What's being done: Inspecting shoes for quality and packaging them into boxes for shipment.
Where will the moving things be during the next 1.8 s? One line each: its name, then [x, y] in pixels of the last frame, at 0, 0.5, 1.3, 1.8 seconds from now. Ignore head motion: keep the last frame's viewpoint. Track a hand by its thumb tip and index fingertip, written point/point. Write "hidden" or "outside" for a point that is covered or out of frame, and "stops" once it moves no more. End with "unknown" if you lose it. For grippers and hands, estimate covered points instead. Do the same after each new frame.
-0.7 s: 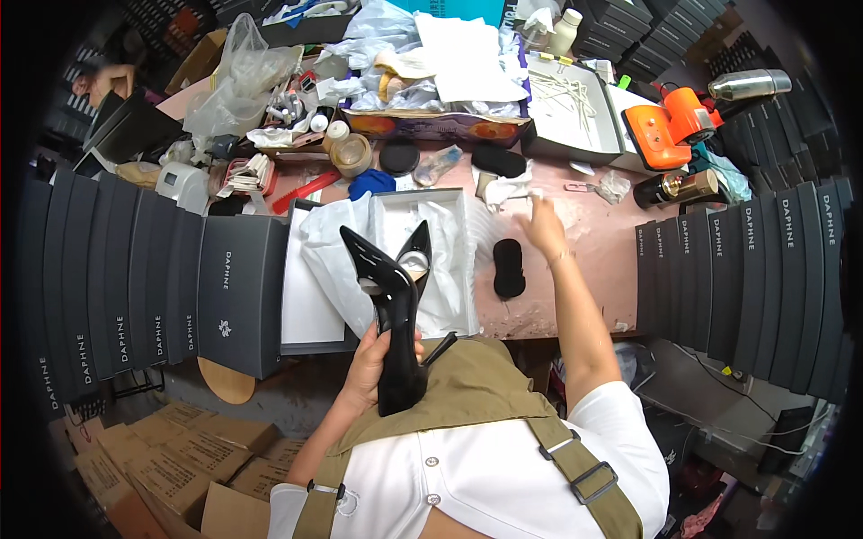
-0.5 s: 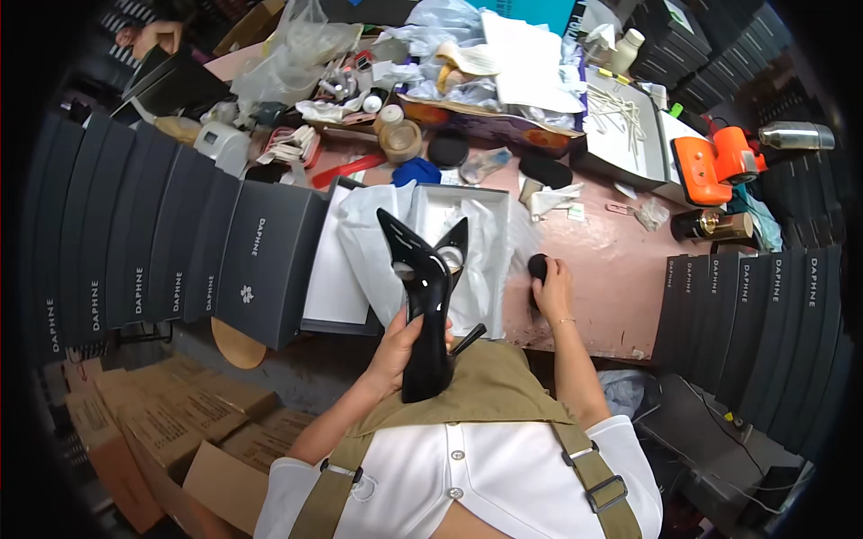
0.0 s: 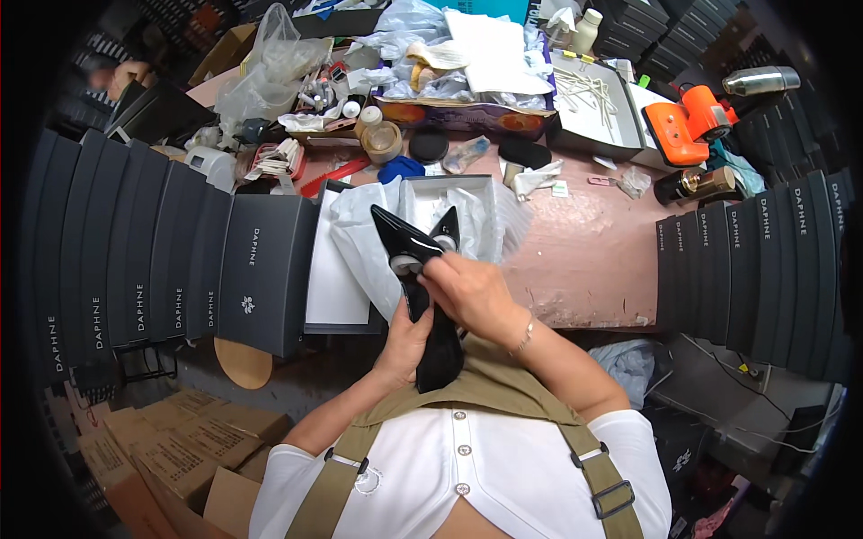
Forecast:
left hand: [431, 302]/[432, 289] [431, 322]/[432, 308] [422, 317]/[443, 301] [410, 285]/[439, 293]
right hand: [428, 291]/[436, 284] [423, 283]/[436, 280] [541, 230]/[550, 221] [514, 260]/[525, 230]

